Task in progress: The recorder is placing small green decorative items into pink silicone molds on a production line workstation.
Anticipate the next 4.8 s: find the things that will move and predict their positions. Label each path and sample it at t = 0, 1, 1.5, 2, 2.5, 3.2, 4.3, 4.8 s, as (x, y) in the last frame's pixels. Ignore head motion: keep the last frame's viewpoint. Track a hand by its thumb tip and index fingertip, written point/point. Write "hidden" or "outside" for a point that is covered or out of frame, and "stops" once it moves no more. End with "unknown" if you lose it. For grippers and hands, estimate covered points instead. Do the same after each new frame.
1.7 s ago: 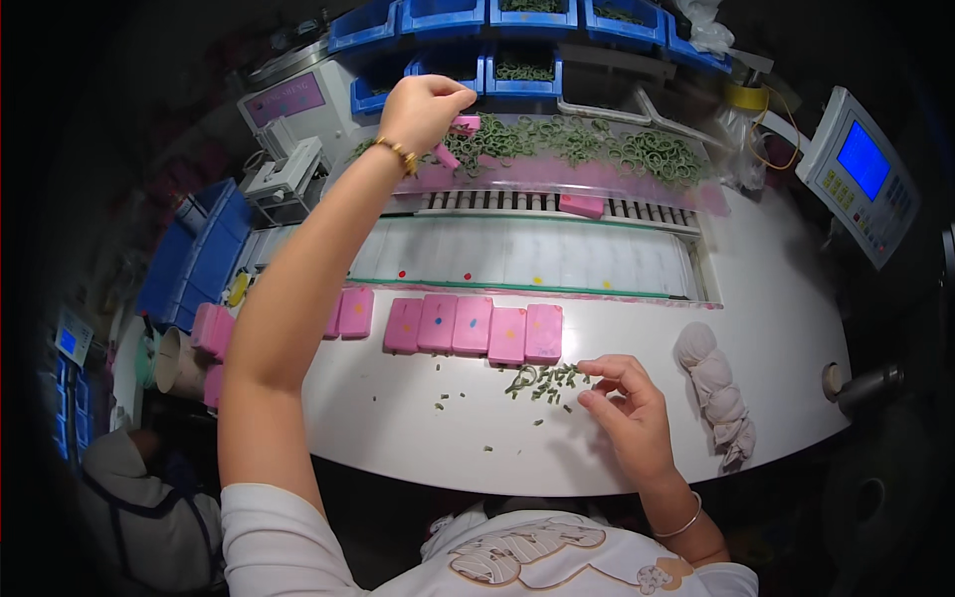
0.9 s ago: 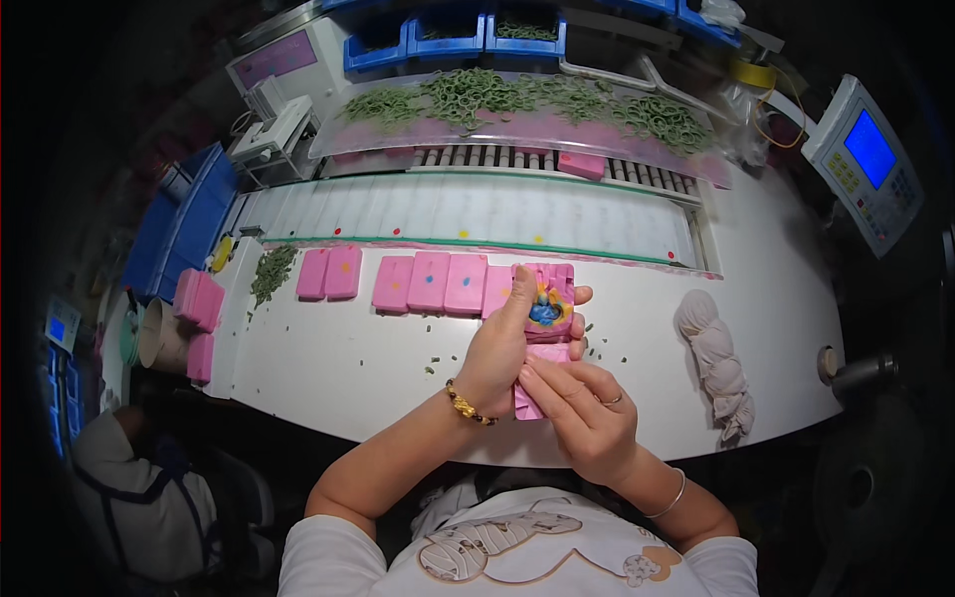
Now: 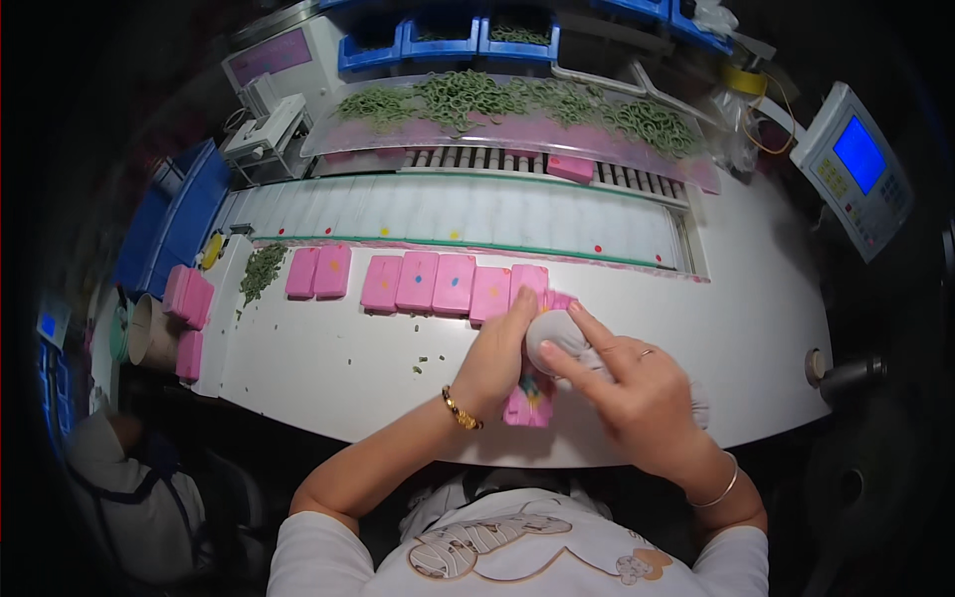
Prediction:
pink silicone mold with blue and yellow cavity: (534, 373) (496, 347) (548, 385) (540, 381) (555, 364) (556, 358) (543, 369) (549, 366)
white knotted cloth pouch: (597, 358) (652, 352) (671, 363) stops
left hand: (525, 279)/(569, 323) (484, 280)/(537, 309) (534, 326)/(589, 367) (558, 351)/(573, 343) (569, 372)/(562, 334) (568, 378)/(566, 332) (545, 391)/(548, 345) (544, 379)/(549, 354)
right hand: (603, 376)/(562, 338) (647, 376)/(622, 336) (561, 368)/(564, 362) (577, 350)/(568, 364) (588, 348)/(589, 341) (591, 348)/(597, 353) (572, 368)/(572, 343) (568, 374)/(567, 358)

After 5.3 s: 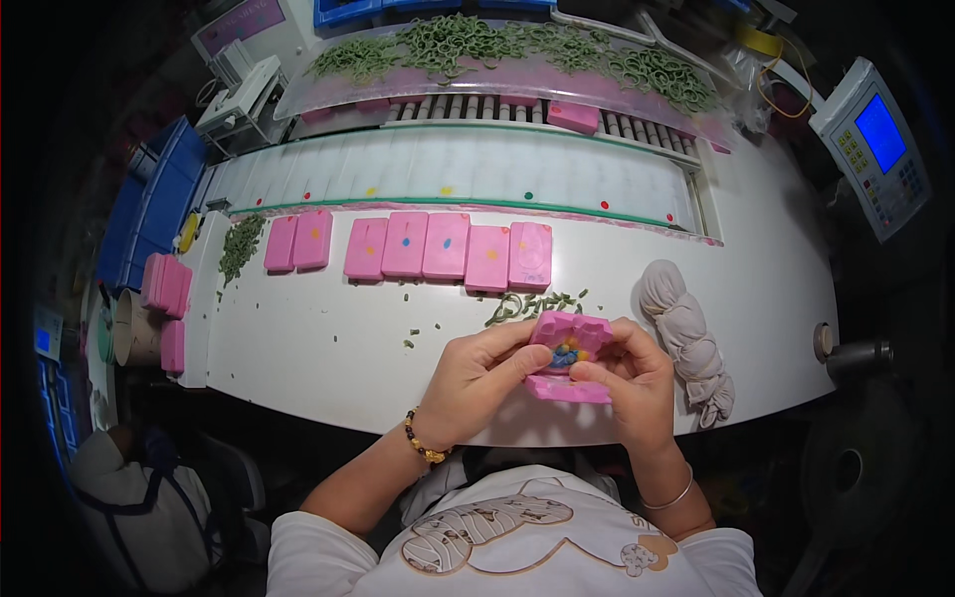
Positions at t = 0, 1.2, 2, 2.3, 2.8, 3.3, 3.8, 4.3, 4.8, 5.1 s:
pink silicone mold with blue and yellow cavity: (570, 358) (523, 334) (282, 154) stops
pink silicone mold with yellow cavity: (530, 255) (530, 255) (542, 251) (550, 291) (576, 371) (564, 358) (511, 324) (520, 342) (525, 346) (514, 339)
small green wax ring: hidden hidden hidden hidden hidden hidden (509, 292) (515, 327) (522, 335) (513, 348)
left hand: (540, 351)/(552, 326) (560, 355)/(527, 315) (424, 172)/(416, 158) (545, 299)/(565, 284) (553, 373)/(578, 346) (563, 400)/(575, 288) (482, 249)/(521, 278) (505, 268)/(519, 285) (503, 276)/(515, 264) (490, 266)/(512, 267)
right hand: (574, 373)/(581, 333) (569, 319)/(592, 295) (544, 285)/(547, 212) (550, 339)/(572, 247) (567, 415)/(557, 330) (566, 388)/(568, 318) (507, 406)/(518, 374) (539, 353)/(545, 311) (532, 348)/(540, 314) (523, 363)/(525, 342)

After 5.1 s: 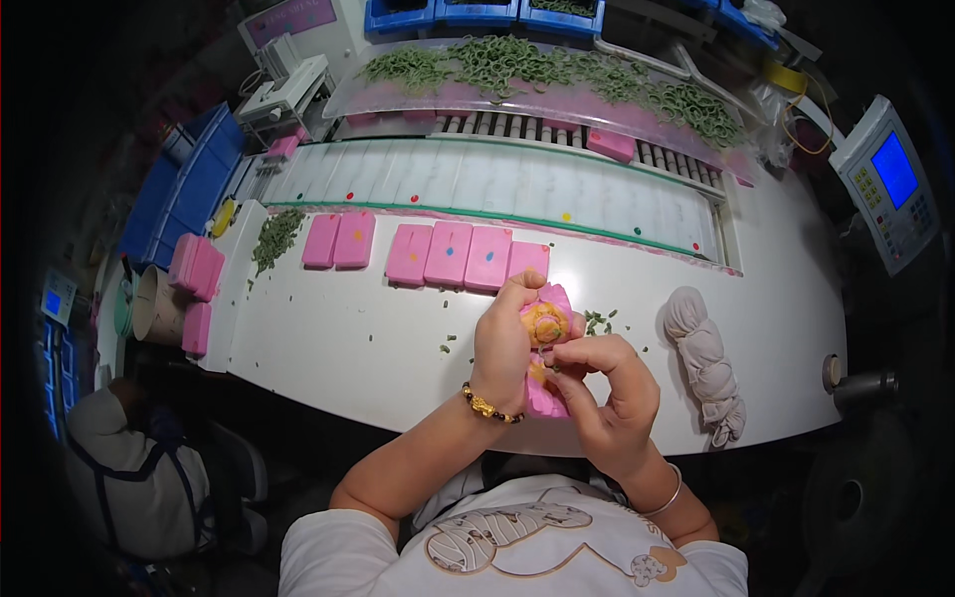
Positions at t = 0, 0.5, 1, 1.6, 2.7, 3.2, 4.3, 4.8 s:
pink silicone mold with yellow cavity: (548, 351) (550, 351) (556, 357) (535, 342) (573, 354) (570, 337) (616, 350) (616, 358)
white knotted cloth pouch: (706, 364) (706, 364) (706, 364) (706, 364) (624, 386) (723, 363) stops
small green wax ring: (548, 358) (556, 355) (569, 353) (583, 360) stops
left hand: (530, 280)/(549, 283) (529, 278)/(548, 278) (533, 285)/(548, 280) (522, 281)/(531, 278) (562, 287)/(569, 281) (541, 261)/(563, 290) (590, 368)/(586, 323) (588, 373)/(574, 336)
right hand: (557, 373)/(563, 352) (567, 368)/(575, 356) (569, 364)/(572, 328) (638, 350)/(638, 311) (612, 404)/(583, 373) (645, 356)/(653, 296) (611, 367)/(607, 320) (594, 373)/(603, 333)

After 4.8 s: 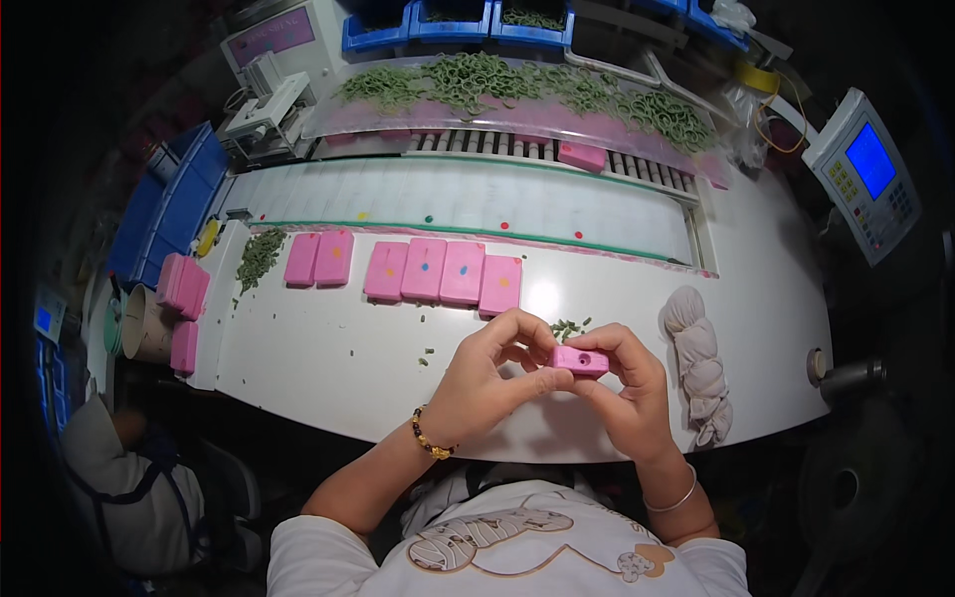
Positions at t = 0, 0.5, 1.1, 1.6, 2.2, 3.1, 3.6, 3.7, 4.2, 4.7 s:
pink silicone mold with yellow cavity: (580, 361) (528, 283) (368, 168) (335, 174) (425, 203) (336, 173) stops
pink silicone mold with yellow dot: (500, 284) (500, 284) (500, 285) (559, 287) (601, 329) (570, 322) (557, 329) (563, 333) (559, 326) (516, 344)
small green wax ring: hidden hidden hidden hidden hidden hidden hidden hidden (540, 335) (515, 314)
left hand: (562, 379)/(548, 344) (534, 303)/(522, 275) (377, 183)/(360, 178) (339, 184)/(329, 174) (424, 218)/(414, 194) (467, 211)/(450, 195) (568, 374)/(581, 304) (568, 382)/(581, 285) (560, 378)/(549, 299) (499, 274)/(516, 288)
right hand: (570, 379)/(576, 340) (581, 311)/(579, 274) (502, 318)/(504, 251) (549, 325)/(565, 251) (585, 372)/(597, 298) (563, 368)/(593, 289) (557, 387)/(584, 301) (553, 382)/(580, 300) (588, 343)/(584, 297) (522, 404)/(525, 375)

